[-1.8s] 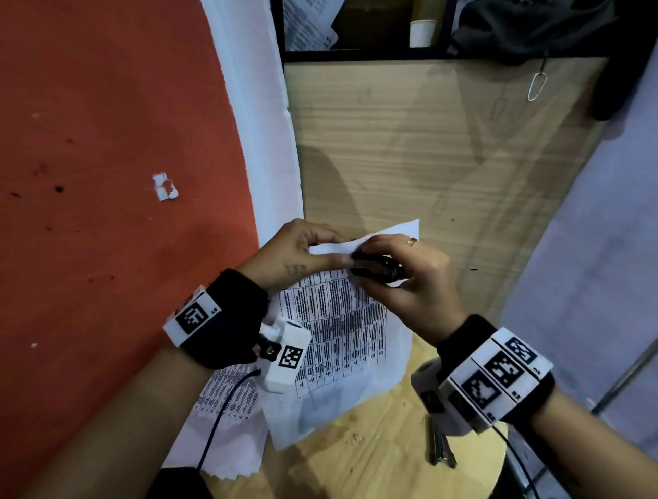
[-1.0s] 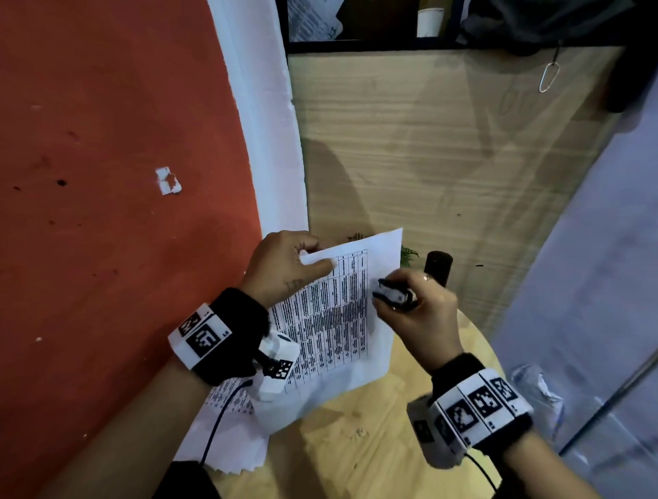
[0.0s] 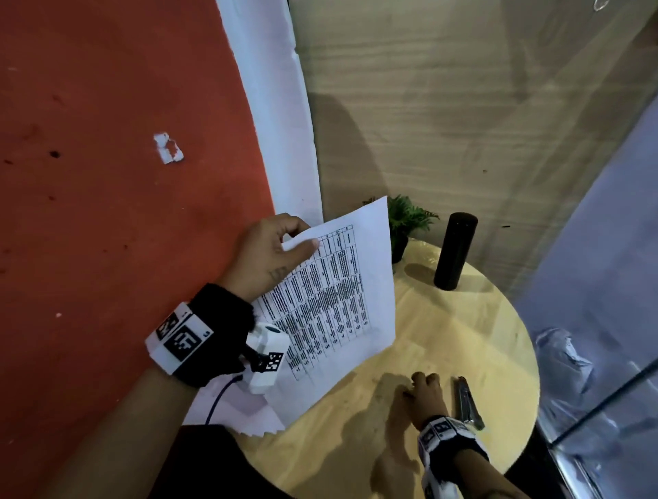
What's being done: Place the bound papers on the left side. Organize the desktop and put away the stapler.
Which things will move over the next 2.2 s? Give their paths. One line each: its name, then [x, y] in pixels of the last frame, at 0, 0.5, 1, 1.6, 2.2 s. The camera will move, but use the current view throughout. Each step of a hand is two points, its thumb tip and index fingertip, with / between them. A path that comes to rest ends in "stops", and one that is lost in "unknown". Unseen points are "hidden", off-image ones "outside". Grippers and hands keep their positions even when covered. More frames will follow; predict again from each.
black staple remover: [436, 318] [428, 358] [417, 409] [417, 409] [410, 390]
printed paper sheet: [324, 303] [342, 293] [343, 302] [285, 310] [246, 354]
left hand: [321, 241]/[313, 246] [340, 238]/[331, 246] [356, 237]/[355, 238] [287, 246]/[262, 258] [264, 299]/[265, 303]
right hand: [406, 391]/[412, 380] [374, 250]/[378, 251] [359, 243]/[362, 249] [389, 346]/[387, 352] [407, 386]/[407, 393]

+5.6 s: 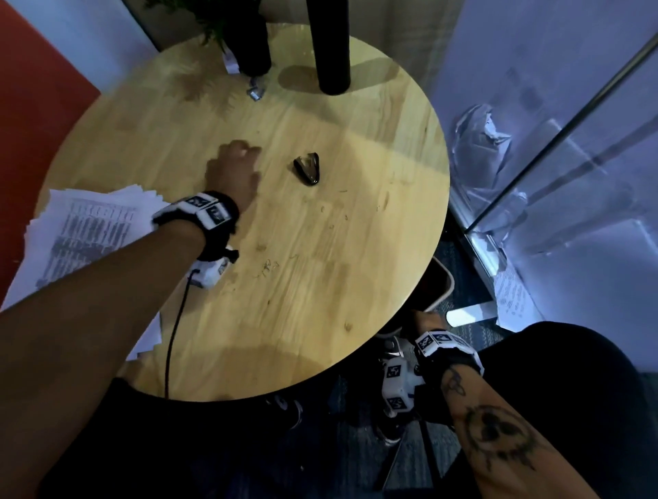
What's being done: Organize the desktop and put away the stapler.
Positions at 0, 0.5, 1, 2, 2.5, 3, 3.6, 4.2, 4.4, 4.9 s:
waste bin with pale rim: [427, 293] [414, 306] [403, 324] [402, 328] [416, 317] [418, 312] [438, 298] stops
loose used staples: [268, 268] [268, 268] [268, 268] [337, 252] hidden hidden hidden [373, 266] [379, 260] hidden
left hand: [253, 174]/[253, 150] [347, 259]/[339, 217] [204, 298]/[176, 291] [329, 244]/[305, 227] [341, 253]/[329, 229] [347, 276]/[344, 242] [378, 254]/[349, 232] [273, 284]/[245, 280] [379, 264]/[348, 245] [367, 250]/[345, 227]
right hand: [413, 310]/[415, 315] [416, 318]/[411, 329] [399, 328]/[405, 336] [412, 330]/[410, 336] [427, 332]/[429, 334] [427, 326]/[427, 326] [457, 322]/[458, 324] [455, 321]/[454, 322] [454, 319]/[453, 322] [448, 314]/[453, 316]

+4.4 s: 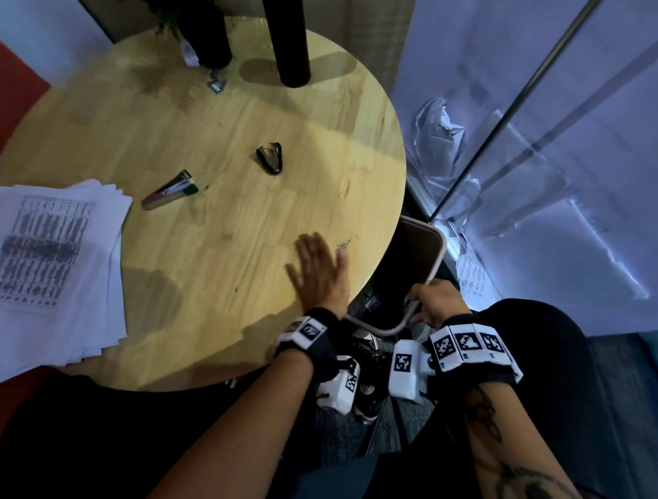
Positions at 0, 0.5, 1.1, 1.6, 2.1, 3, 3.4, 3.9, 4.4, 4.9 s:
stack of printed papers: [53, 268] [53, 268] [53, 268] [53, 268] [53, 268] [87, 272] [87, 273] [161, 288] [217, 261] [200, 179]
waste bin with pale rim: [401, 276] [399, 274] [404, 262] [406, 249] [391, 251] hidden hidden hidden hidden hidden
left hand: [339, 244]/[312, 231] [327, 230]/[309, 213] [356, 215]/[338, 191] [316, 230]/[287, 196] [314, 231]/[285, 197] [5, 291]/outside [26, 297]/[36, 294] [110, 324]/[127, 320] [160, 287]/[166, 286] [94, 224]/[83, 198]
right hand: [414, 295]/[414, 298] [409, 291]/[413, 293] [407, 285]/[407, 289] [384, 288]/[389, 284] [393, 271]/[397, 276] [106, 292]/[145, 282] [92, 265]/[137, 260] [179, 270]/[189, 265] [253, 246]/[253, 248] [248, 194]/[251, 166]

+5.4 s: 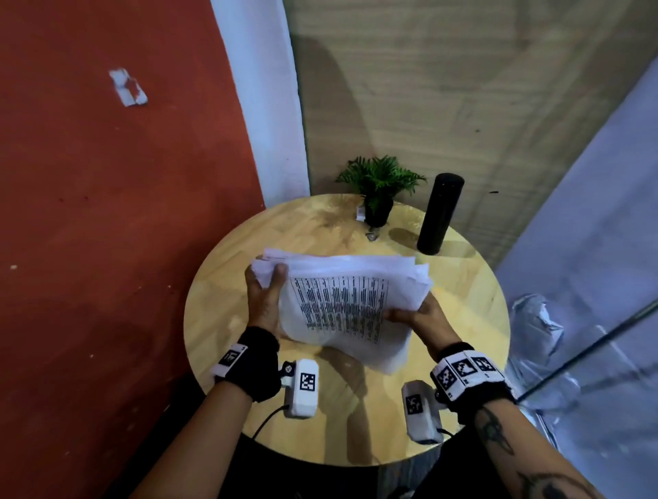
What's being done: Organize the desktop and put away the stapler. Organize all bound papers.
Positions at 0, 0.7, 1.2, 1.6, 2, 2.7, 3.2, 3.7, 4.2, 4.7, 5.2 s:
stack of printed papers: [344, 307] [349, 313] [347, 315] [348, 314] [344, 303] [344, 319] [339, 319] [339, 317] [326, 324] stops
left hand: [288, 259]/[271, 253] [290, 242]/[274, 237] [294, 242]/[279, 244] [310, 265]/[288, 257] [292, 279]/[284, 264] [301, 308]/[286, 290] [300, 333]/[284, 312] [299, 328]/[286, 315] [276, 257]/[269, 269] [267, 262]/[259, 275] [261, 258]/[260, 267]
right hand: [382, 316]/[392, 283] [378, 300]/[403, 275] [395, 293]/[400, 259] [399, 295]/[420, 256] [400, 290]/[403, 282] [386, 323]/[394, 313] [374, 343]/[383, 323] [370, 350]/[376, 331] [374, 302]/[408, 267] [381, 304]/[368, 265] [377, 308]/[401, 267]

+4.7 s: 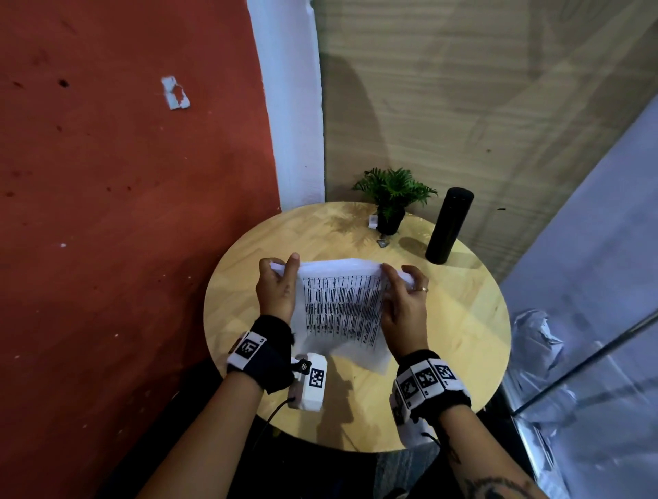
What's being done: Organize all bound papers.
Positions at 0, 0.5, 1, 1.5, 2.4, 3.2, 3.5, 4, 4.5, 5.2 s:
small metal stapler: hidden hidden hidden hidden hidden [334, 272] [325, 274] [383, 282] [431, 264] [454, 283]
stack of printed papers: [343, 309] [343, 310] [341, 305] [342, 302] [336, 301] [311, 348] [315, 351] [317, 343] [352, 298] [374, 291]
left hand: [293, 253]/[285, 265] [290, 248]/[285, 259] [300, 306]/[288, 293] [306, 334]/[297, 327] [298, 302]/[280, 285] [273, 330]/[255, 332] [272, 334]/[255, 339] [280, 326]/[260, 328] [317, 280]/[302, 263] [330, 272]/[320, 257]
right hand: [394, 298]/[385, 262] [390, 302]/[414, 266] [385, 315]/[388, 301] [373, 337]/[377, 330] [385, 309]/[384, 297] [360, 303]/[358, 288] [325, 274]/[325, 258] [383, 276]/[381, 279] [402, 267]/[405, 255] [432, 272]/[436, 275]

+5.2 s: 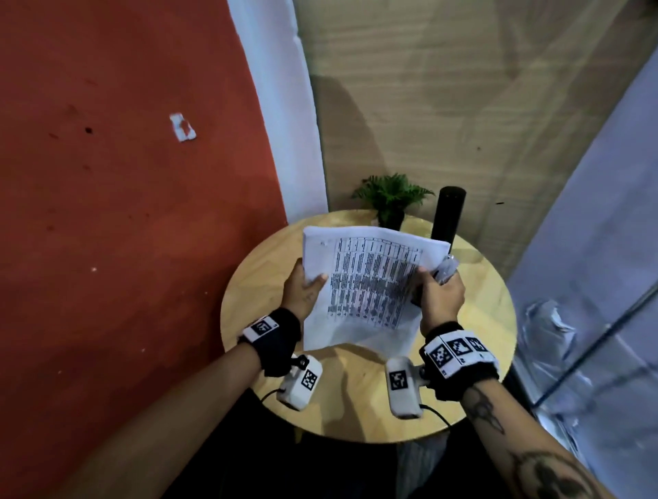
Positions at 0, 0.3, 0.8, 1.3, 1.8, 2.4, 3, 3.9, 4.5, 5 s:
small metal stapler: [442, 274] [435, 285] [431, 293] [342, 277] [338, 272] [335, 256] [313, 261] [300, 277] [312, 265] [354, 239]
stack of printed papers: [370, 288] [369, 300] [366, 306] [353, 309] [348, 311] [359, 303] [360, 301] [361, 299] [362, 292] [348, 305]
left hand: [329, 274]/[319, 261] [321, 274]/[319, 265] [311, 277]/[309, 277] [309, 286]/[307, 280] [305, 286]/[304, 280] [303, 287]/[302, 282] [299, 289]/[306, 288] [308, 298]/[314, 282] [321, 292]/[324, 295] [321, 298]/[326, 290]
right hand: [422, 266]/[427, 268] [413, 280]/[420, 280] [409, 286]/[419, 290] [346, 285]/[336, 264] [343, 279]/[342, 268] [338, 234]/[337, 244] [298, 258]/[315, 256] [288, 269]/[308, 276] [297, 256]/[316, 265] [337, 232]/[342, 249]

